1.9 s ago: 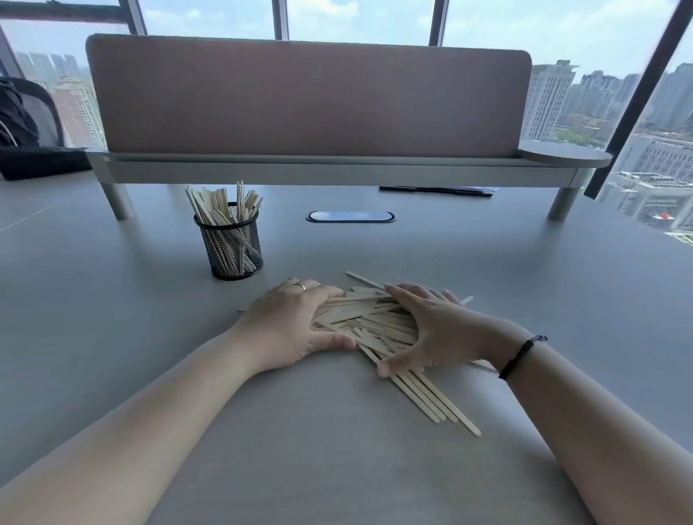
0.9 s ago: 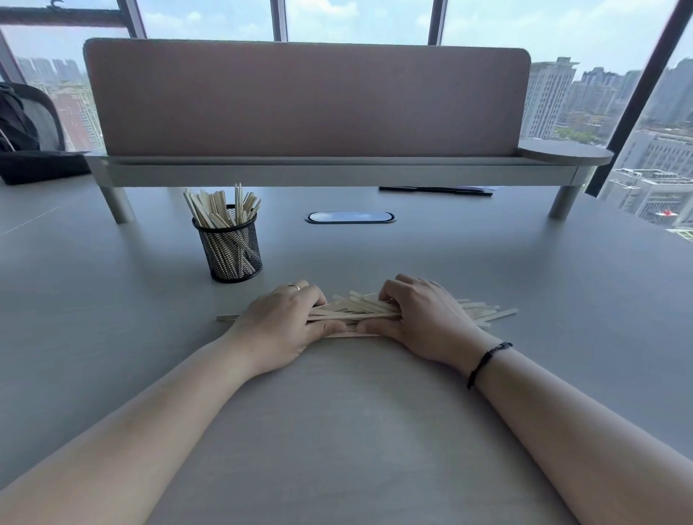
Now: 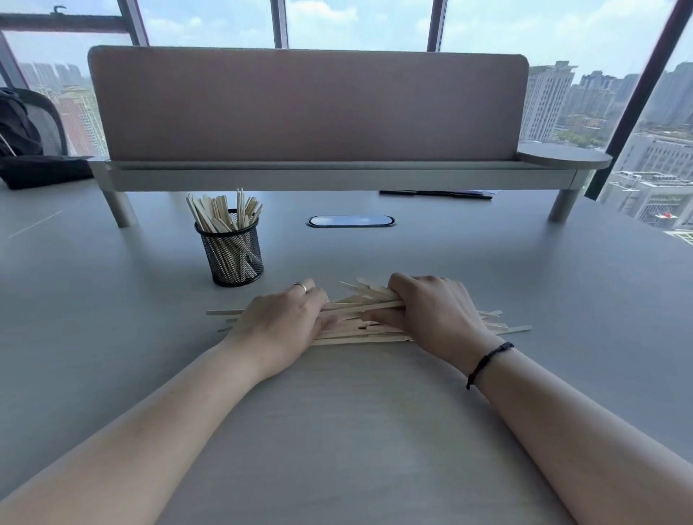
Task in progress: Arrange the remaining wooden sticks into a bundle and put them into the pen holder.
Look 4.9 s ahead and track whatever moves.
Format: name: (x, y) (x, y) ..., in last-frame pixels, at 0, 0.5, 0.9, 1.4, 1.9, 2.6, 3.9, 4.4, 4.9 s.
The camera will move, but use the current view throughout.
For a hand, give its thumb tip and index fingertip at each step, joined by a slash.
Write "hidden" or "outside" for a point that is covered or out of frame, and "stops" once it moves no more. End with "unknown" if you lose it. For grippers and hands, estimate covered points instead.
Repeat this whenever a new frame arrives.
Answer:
bundle of wooden sticks: (325, 308) (323, 305) (323, 303) (318, 294) (254, 203) (287, 269) (294, 310) (200, 196) (214, 208)
bundle of wooden sticks: (386, 299) (383, 299) (369, 300) (377, 286) (413, 213) (361, 304) (363, 312) (284, 193) (238, 198)
left hand: (339, 313)/(321, 302) (339, 313)/(310, 300) (339, 318)/(306, 311) (335, 293)/(310, 287) (284, 189)/(251, 236) (319, 235)/(321, 256) (338, 247)/(296, 302) (191, 116)/(181, 170) (216, 142)/(212, 153)
right hand: (364, 316)/(405, 303) (377, 306)/(390, 292) (374, 301)/(383, 297) (385, 289)/(385, 272) (382, 200)/(394, 245) (325, 255)/(356, 301) (330, 265)/(367, 308) (260, 147)/(284, 179) (216, 142)/(232, 160)

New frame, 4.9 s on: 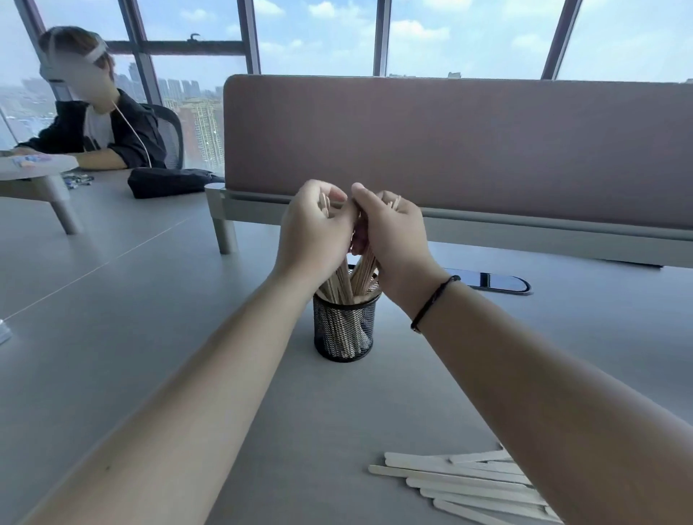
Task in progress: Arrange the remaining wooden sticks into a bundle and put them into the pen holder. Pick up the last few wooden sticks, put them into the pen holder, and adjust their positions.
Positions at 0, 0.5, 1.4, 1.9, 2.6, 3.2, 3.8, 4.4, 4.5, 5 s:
bundle of wooden sticks: (336, 271) (343, 287) (341, 271) hidden hidden hidden hidden hidden hidden hidden
bundle of wooden sticks: (368, 263) (359, 284) (349, 274) hidden hidden hidden hidden hidden hidden hidden
bundle of wooden sticks: (460, 477) (460, 477) (460, 477) (460, 477) (460, 477) (508, 466) (492, 446) (486, 454) (483, 456) (508, 455)
bundle of wooden sticks: outside outside outside outside outside outside (591, 496) (559, 499) (549, 500) (590, 497)
left hand: (353, 193)/(343, 203) (336, 225)/(333, 260) (388, 267)/(358, 239) (400, 323)/(351, 232) (399, 277)/(359, 220) outside/(549, 418) (546, 494)/(528, 433) outside/(528, 417) outside/(548, 445) (574, 524)/(525, 439)
right hand: (352, 193)/(370, 218) (348, 238)/(354, 266) (346, 229)/(347, 277) (368, 207)/(331, 288) (505, 413)/(498, 385) (614, 466)/(592, 452) (595, 444)/(572, 408) (545, 428)/(529, 424) (523, 429)/(510, 424) (599, 424)/(573, 428)

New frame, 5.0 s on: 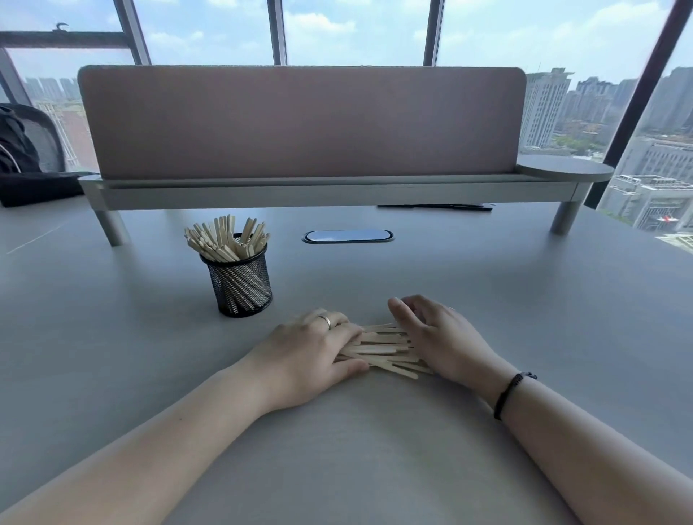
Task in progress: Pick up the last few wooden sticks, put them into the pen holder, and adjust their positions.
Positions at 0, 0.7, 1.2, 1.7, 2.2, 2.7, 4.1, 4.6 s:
bundle of wooden sticks: (357, 346) (324, 342) (342, 318) (297, 241) (244, 260) (243, 266) (323, 347) (304, 338)
bundle of wooden sticks: (392, 349) (377, 344) (380, 344) (346, 344) (337, 343) (342, 342) (365, 332) (355, 326)
left hand: (370, 360)/(361, 328) (353, 344)/(363, 333) (325, 326)/(343, 316) (308, 246)/(295, 260) (266, 232)/(258, 292) (271, 248)/(265, 292) (350, 350)/(321, 364) (314, 339)/(282, 352)
right hand: (392, 300)/(392, 314) (372, 311)/(374, 334) (427, 267)/(398, 292) (318, 365)/(333, 312) (321, 355)/(330, 331) (337, 351)/(344, 328) (369, 309)/(375, 308) (357, 336)/(363, 315)

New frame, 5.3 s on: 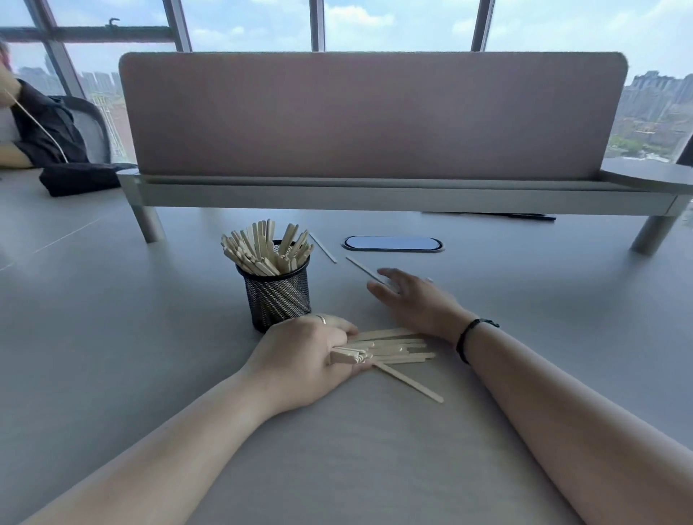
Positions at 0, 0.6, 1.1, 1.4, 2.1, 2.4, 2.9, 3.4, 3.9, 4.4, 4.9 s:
bundle of wooden sticks: (344, 355) (329, 349) (348, 375) (347, 375) (290, 314) (286, 311) (295, 311) (327, 353) (347, 353) (260, 293) (296, 315)
bundle of wooden sticks: (392, 346) (392, 346) (397, 365) (416, 377) (352, 364) (347, 364) (347, 372) (368, 372) (372, 371) (377, 311) (442, 292)
left hand: (372, 362)/(341, 365) (345, 344)/(330, 351) (384, 389)/(337, 388) (380, 391)/(361, 396) (319, 293)/(317, 342) (319, 288)/(291, 341) (339, 306)/(298, 335) (352, 365)/(351, 354) (369, 359)/(365, 361) (291, 264)/(297, 310) (334, 293)/(301, 335)
right hand: (370, 281)/(377, 271) (304, 272)/(317, 267) (395, 349)/(397, 350) (409, 432)/(407, 328) (361, 367)/(368, 354) (360, 362)/(379, 357) (366, 374)/(383, 376) (370, 369)/(386, 365) (363, 363)/(375, 367) (389, 317)/(397, 319) (405, 231)/(424, 285)

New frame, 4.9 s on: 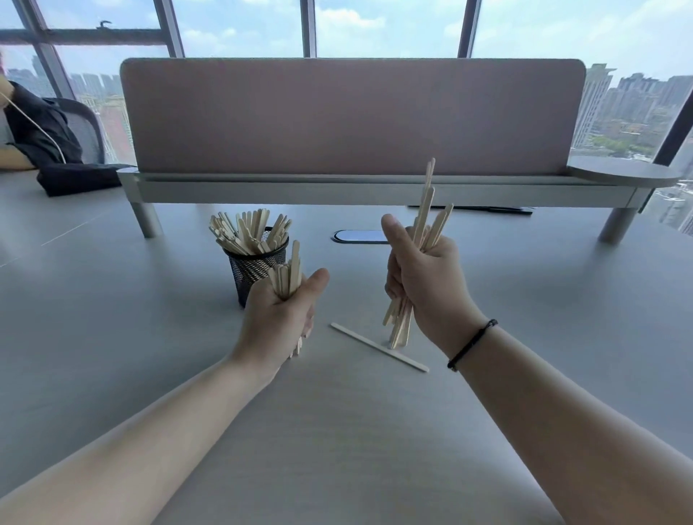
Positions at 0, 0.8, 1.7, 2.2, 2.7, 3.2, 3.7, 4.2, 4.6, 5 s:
black mesh pen holder: (256, 271) (256, 271) (259, 263) (350, 309) (339, 319) stops
bundle of wooden sticks: (288, 292) (282, 291) (278, 277) (336, 303) (268, 172) (305, 206) (317, 229) (330, 259) hidden hidden
bundle of wooden sticks: (413, 265) (358, 302) (359, 281) (400, 297) (374, 226) (355, 258) (349, 259) (354, 262) hidden hidden
single wooden stick: (379, 346) (379, 346) (342, 265) (394, 239) hidden hidden hidden hidden hidden hidden
left hand: (322, 273)/(293, 310) (315, 268)/(292, 309) (289, 268)/(272, 245) (361, 295)/(340, 308) (287, 104)/(265, 171) (317, 153)/(311, 212) (331, 180)/(334, 228) (345, 177)/(326, 164) (379, 229)/(363, 210) (406, 265)/(341, 211)
right hand: (383, 217)/(399, 262) (336, 334)/(363, 326) (329, 279)/(366, 296) (367, 239)/(399, 274) (396, 106)/(403, 196) (343, 193)/(341, 225) (331, 203)/(322, 221) (360, 226)/(335, 222) (361, 247)/(339, 247) (357, 248)/(337, 241)

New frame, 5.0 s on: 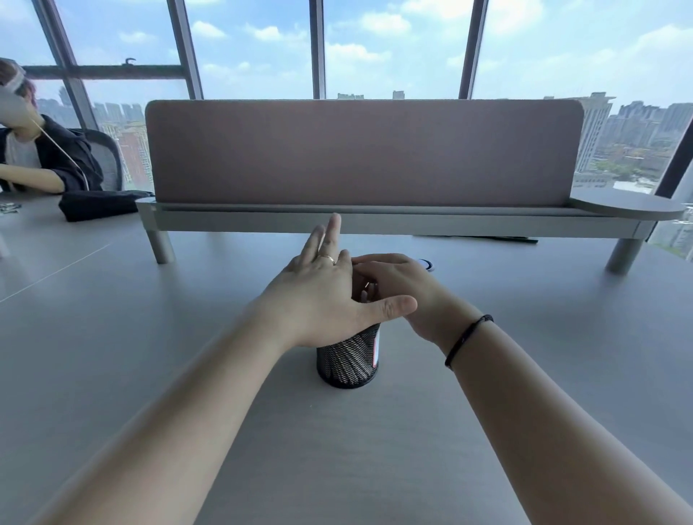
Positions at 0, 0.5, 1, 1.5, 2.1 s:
black mesh pen holder: (349, 357) (349, 357) (372, 397) (346, 322) (339, 263)
left hand: (413, 301)/(349, 244) (312, 279)/(295, 253) (365, 405)/(346, 333) (353, 336)/(341, 308) (344, 270)/(334, 256)
right hand: (364, 280)/(346, 273) (405, 264)/(362, 294) (359, 413)/(365, 347) (348, 344)/(359, 303) (342, 276)/(343, 260)

